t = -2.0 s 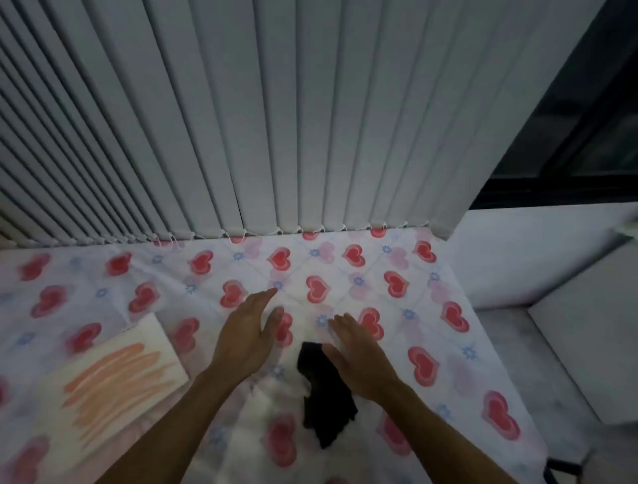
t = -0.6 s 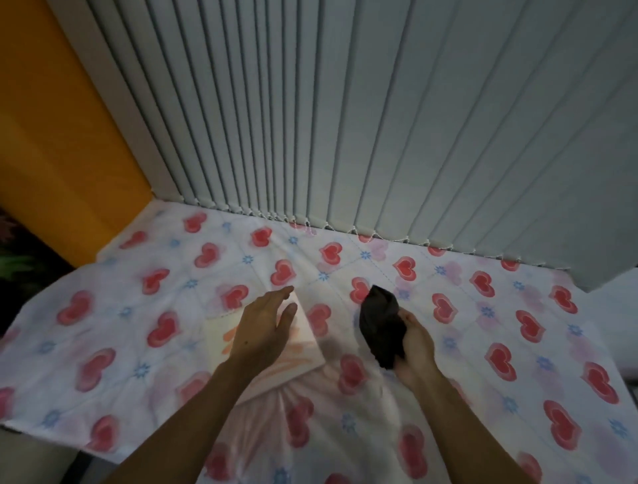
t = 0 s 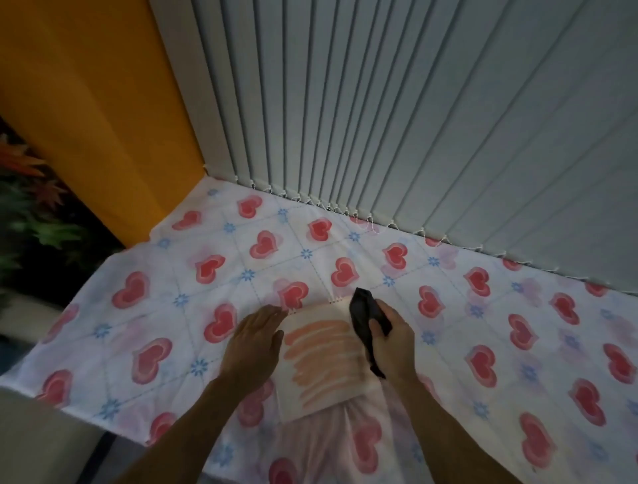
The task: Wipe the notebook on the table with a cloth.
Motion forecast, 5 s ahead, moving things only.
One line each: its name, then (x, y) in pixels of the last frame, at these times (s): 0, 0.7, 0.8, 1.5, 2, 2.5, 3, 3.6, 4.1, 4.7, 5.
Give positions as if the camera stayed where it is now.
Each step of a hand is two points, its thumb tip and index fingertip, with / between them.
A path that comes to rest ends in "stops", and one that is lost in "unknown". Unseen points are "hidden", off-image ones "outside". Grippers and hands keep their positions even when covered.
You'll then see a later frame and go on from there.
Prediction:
black cloth: (368, 327) (330, 334) (321, 334) (323, 335) (301, 377) (350, 336) (338, 350) (350, 377) (327, 384) (330, 368) (291, 410)
left hand: (280, 334)/(283, 315) (269, 336)/(276, 318) (263, 335)/(277, 316) (265, 334)/(274, 315) (265, 334)/(273, 316) (266, 336)/(273, 316) (262, 342)/(273, 318) (277, 346)/(274, 315) stops
right hand: (376, 322)/(372, 302) (311, 342)/(302, 315) (300, 345)/(290, 321) (341, 357)/(320, 328) (309, 397)/(286, 381) (355, 359)/(346, 327) (353, 369)/(336, 336) (357, 395)/(343, 360) (340, 413)/(323, 374) (332, 391)/(326, 357) (301, 427)/(285, 401)

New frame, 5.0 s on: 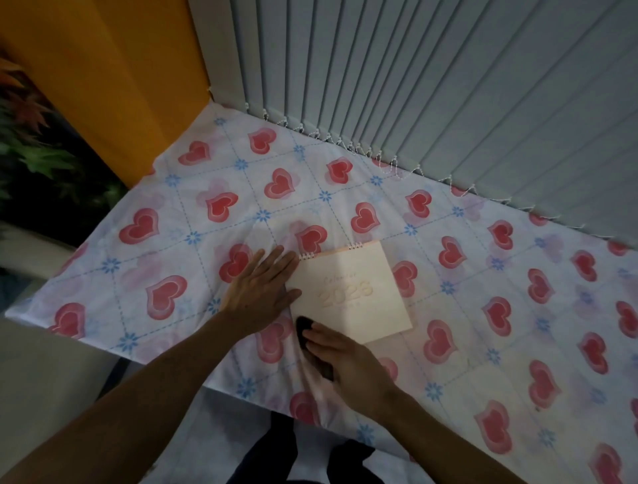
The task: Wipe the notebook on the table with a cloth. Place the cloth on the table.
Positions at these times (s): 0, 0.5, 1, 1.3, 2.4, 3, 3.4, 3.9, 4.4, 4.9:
black cloth: (313, 349) (321, 323) (337, 304) (307, 356) (315, 358) (342, 358) (432, 349) (526, 394) (529, 405) (561, 399)
left hand: (296, 289)/(293, 259) (289, 283)/(294, 259) (289, 283)/(294, 259) (288, 285)/(293, 259) (291, 285)/(293, 260) (297, 266)/(297, 254) (395, 288)/(393, 267) (546, 342)/(534, 324) (485, 329)/(473, 314) (293, 283)/(278, 273)
right hand: (321, 365)/(306, 341) (337, 324)/(317, 298) (349, 301)/(332, 276) (317, 360)/(298, 335) (322, 368)/(310, 349) (368, 347)/(344, 328) (469, 344)/(460, 322) (596, 400)/(604, 381) (561, 370)/(562, 359) (399, 283)/(399, 274)

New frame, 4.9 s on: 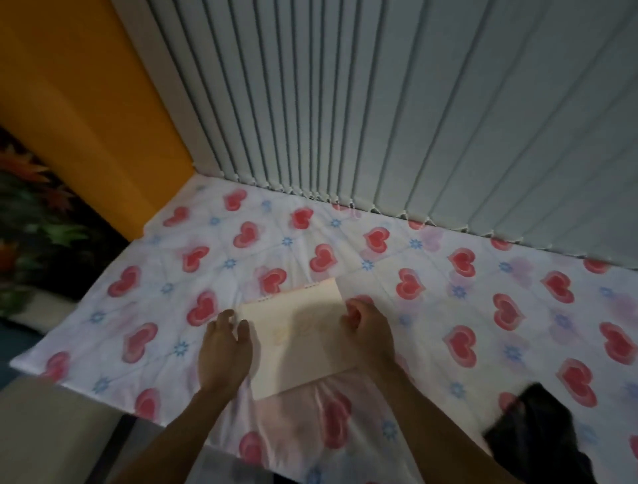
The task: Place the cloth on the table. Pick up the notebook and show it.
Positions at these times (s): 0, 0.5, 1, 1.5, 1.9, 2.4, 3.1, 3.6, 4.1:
cream spiral-bound notebook: (299, 335) (299, 329) (374, 276) (407, 297) (406, 304) (410, 305) (419, 259) (422, 206) (418, 210)
left hand: (242, 322)/(232, 315) (246, 303)/(235, 301) (327, 239)/(325, 234) (352, 259)/(364, 254) (347, 277)/(360, 271) (356, 265)/(381, 265) (362, 212)/(382, 219) (375, 160)/(399, 171) (375, 165)/(393, 180)
right hand: (344, 316)/(346, 307) (351, 308)/(343, 304) (433, 282)/(429, 270) (494, 307)/(465, 307) (489, 314)/(461, 308) (500, 311)/(471, 298) (515, 254)/(468, 250) (500, 192)/(461, 191) (490, 195)/(453, 199)

